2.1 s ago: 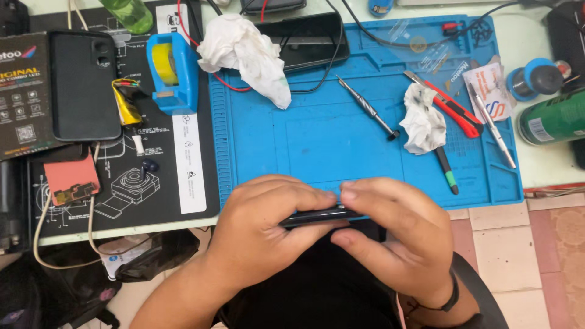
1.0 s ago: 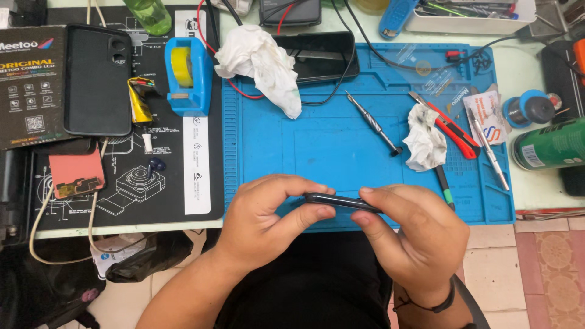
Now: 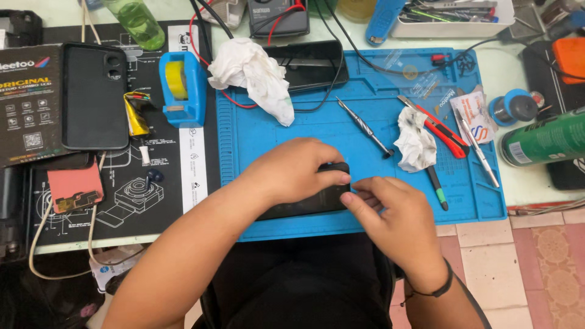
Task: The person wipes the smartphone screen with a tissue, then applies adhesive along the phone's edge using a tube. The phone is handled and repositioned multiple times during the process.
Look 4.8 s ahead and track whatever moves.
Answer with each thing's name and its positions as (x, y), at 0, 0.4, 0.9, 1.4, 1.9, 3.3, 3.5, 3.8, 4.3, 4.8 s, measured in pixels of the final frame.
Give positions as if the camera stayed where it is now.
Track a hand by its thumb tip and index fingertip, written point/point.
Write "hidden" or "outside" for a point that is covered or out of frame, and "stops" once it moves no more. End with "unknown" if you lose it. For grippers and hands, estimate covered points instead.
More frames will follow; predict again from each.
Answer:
black smartphone without case: (311, 196) (304, 187) (292, 193) stops
yellow glue tube: (136, 117) (136, 117) (136, 117) (112, 92) (296, 186) (405, 179) (393, 180) (398, 179) (385, 168) (367, 178)
small white glue cap: (144, 154) (144, 154) (144, 154) (125, 129) (273, 221) (370, 170) (359, 170) (363, 169) (364, 143) (362, 144)
small dark blue object: (154, 177) (154, 177) (154, 177) (154, 177) (154, 177) (157, 210) hidden hidden hidden hidden
left hand: (345, 181)/(341, 171) (325, 187)/(323, 162) (248, 186)/(233, 196) (231, 187)/(219, 200) (285, 217)/(275, 190) (163, 222)/(158, 194) (121, 319)/(123, 274) unknown
right hand: (346, 198)/(356, 188) (374, 174)/(377, 168) (232, 119)/(223, 105) (111, 67)/(102, 65) (297, 180)/(305, 159) (407, 189)/(409, 175) (395, 188)/(398, 169) (397, 188)/(399, 167) (366, 184)/(391, 164) (311, 109)/(298, 64)

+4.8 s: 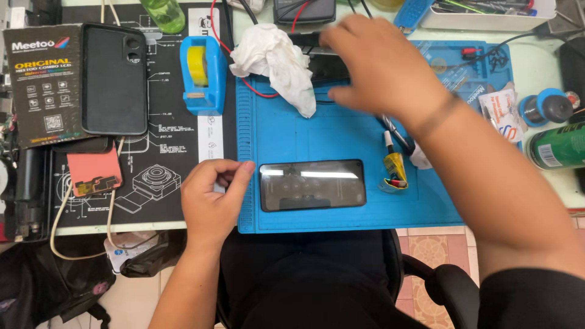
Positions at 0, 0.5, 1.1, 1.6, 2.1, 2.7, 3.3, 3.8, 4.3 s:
smartphone in dark green case: (320, 58) (320, 35) (325, 27) (324, 36) outside (276, 94) (297, 125) (309, 159) (311, 172)
red multimeter lead: (249, 88) (249, 88) (262, 64) (290, 93) stops
left hand: (251, 167)/(241, 168) (257, 166)/(245, 166) (264, 151)/(251, 142) (282, 44)/(280, 2) outside (265, 121)/(274, 102) (289, 162)/(292, 137) (259, 162)/(302, 166) (265, 177)/(303, 175)
right hand: (339, 97)/(330, 48) (342, 78)/(332, 10) (337, 71)/outside (335, 90)/(338, 10) (315, 56)/outside (299, 134)/(304, 81) (323, 121)/(337, 133) (336, 114)/(321, 77) (286, 130)/(284, 112)

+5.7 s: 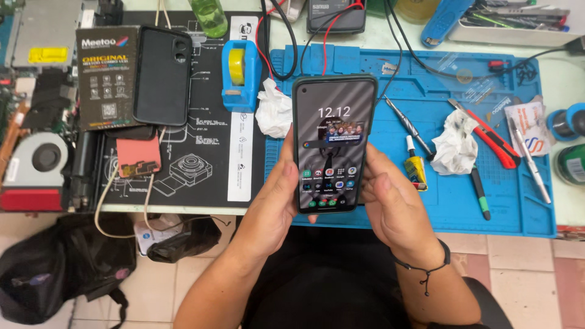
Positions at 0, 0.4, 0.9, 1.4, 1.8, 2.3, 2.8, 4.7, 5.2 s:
smartphone in dark green case: (332, 144) (328, 144) (346, 163) (335, 162) (338, 163) (337, 165) (325, 158) hidden (72, 40)
left hand: (291, 163)/(301, 125) (329, 215)/(293, 128) (338, 228)/(319, 143) (329, 227)/(308, 144) (332, 229)/(311, 146) (333, 228)/(311, 145) (333, 216)/(293, 135) unknown
right hand: (383, 175)/(343, 134) (380, 177)/(349, 136) (367, 159)/(362, 152) (358, 161)/(352, 144) (359, 156)/(355, 148) (358, 160)/(354, 149) (371, 165)/(346, 142) (418, 215)/(449, 172) (409, 194)/(444, 149)

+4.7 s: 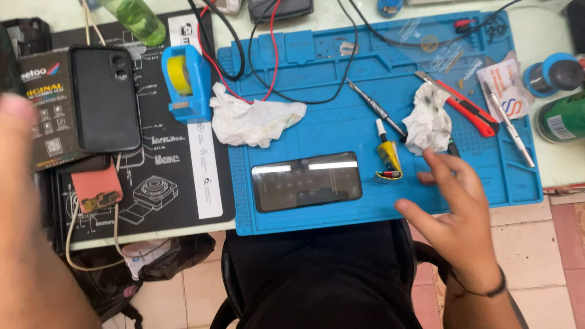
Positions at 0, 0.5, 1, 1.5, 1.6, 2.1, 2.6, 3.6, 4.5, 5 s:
black smartphone without case: (306, 182) (306, 182) (306, 182) (306, 182) (306, 182) (306, 182) (306, 182) (313, 167) (306, 171) (312, 170)
yellow glue tube: (388, 158) (388, 158) (409, 159) (424, 208) (406, 228) (441, 205) (448, 170) (469, 169) (458, 167) (453, 169)
small white glue cap: (380, 127) (380, 127) (382, 135) (375, 218) (355, 238) (290, 199) (224, 160) (218, 216) stops
right hand: (400, 205)/(425, 156) (390, 182)/(419, 131) (408, 176)/(422, 159) (403, 228)/(405, 194) (390, 246)/(388, 213) (441, 223)/(442, 201) (454, 177)/(459, 165) (464, 180)/(466, 169) (447, 174)/(456, 162) (441, 177)/(450, 160)

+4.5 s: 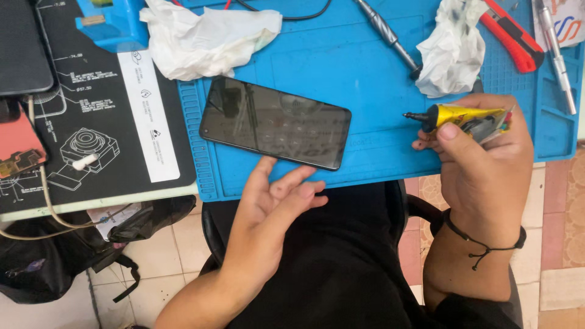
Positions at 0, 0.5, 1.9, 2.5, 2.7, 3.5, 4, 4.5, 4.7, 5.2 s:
black smartphone without case: (275, 122) (276, 123) (311, 118) (299, 124) (295, 125) (306, 87) (379, 115) (377, 73) (372, 70) (372, 69)
yellow glue tube: (464, 120) (456, 124) (454, 141) (459, 137) (459, 137) (481, 129) outside (531, 152) (496, 142) (499, 132)
left hand: (300, 191)/(279, 152) (304, 217)/(283, 163) (311, 147)/(288, 67) (269, 184)/(248, 96) (272, 183)/(233, 87) (288, 85)/(244, 41) (402, 140)/(400, 99) (387, 104)/(403, 61) (382, 99)/(409, 53) (392, 105)/(418, 46)
right hand: (446, 127)/(459, 112) (438, 130)/(452, 109) (433, 148)/(446, 132) (443, 143)/(453, 134) (445, 143)/(453, 134) (480, 139)/(475, 126) (584, 169)/(572, 131) (453, 144)/(553, 94) (433, 141)/(511, 76) (438, 130)/(520, 57)

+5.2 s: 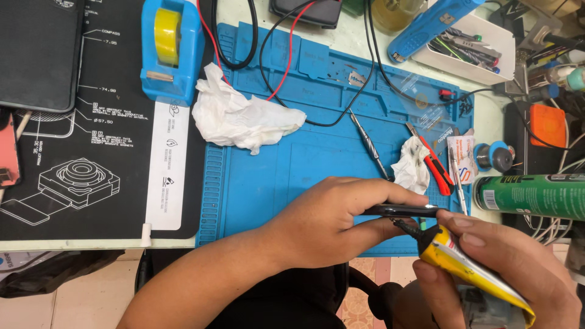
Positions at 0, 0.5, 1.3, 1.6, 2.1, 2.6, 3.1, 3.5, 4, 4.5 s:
black smartphone without case: (398, 210) (398, 212) (400, 212) (402, 213) (404, 215) (405, 216) (408, 215) stops
yellow glue tube: (466, 268) (463, 266) (462, 265) (470, 268) (471, 269) (478, 270) (481, 268) (485, 268) (482, 267) (490, 267)
left hand: (402, 233)/(422, 201) (401, 234)/(424, 203) (403, 231)/(424, 204) (408, 233)/(427, 206) (409, 236)/(425, 207) (409, 238)/(425, 209) stops
right hand: (424, 253)/(480, 230) (424, 254)/(471, 232) (420, 257)/(466, 234) (427, 257)/(469, 235) (427, 261)/(471, 237) (429, 260)/(475, 234) (437, 260)/(476, 234) (436, 262)/(480, 233) (438, 260)/(483, 233) (440, 258)/(491, 231)

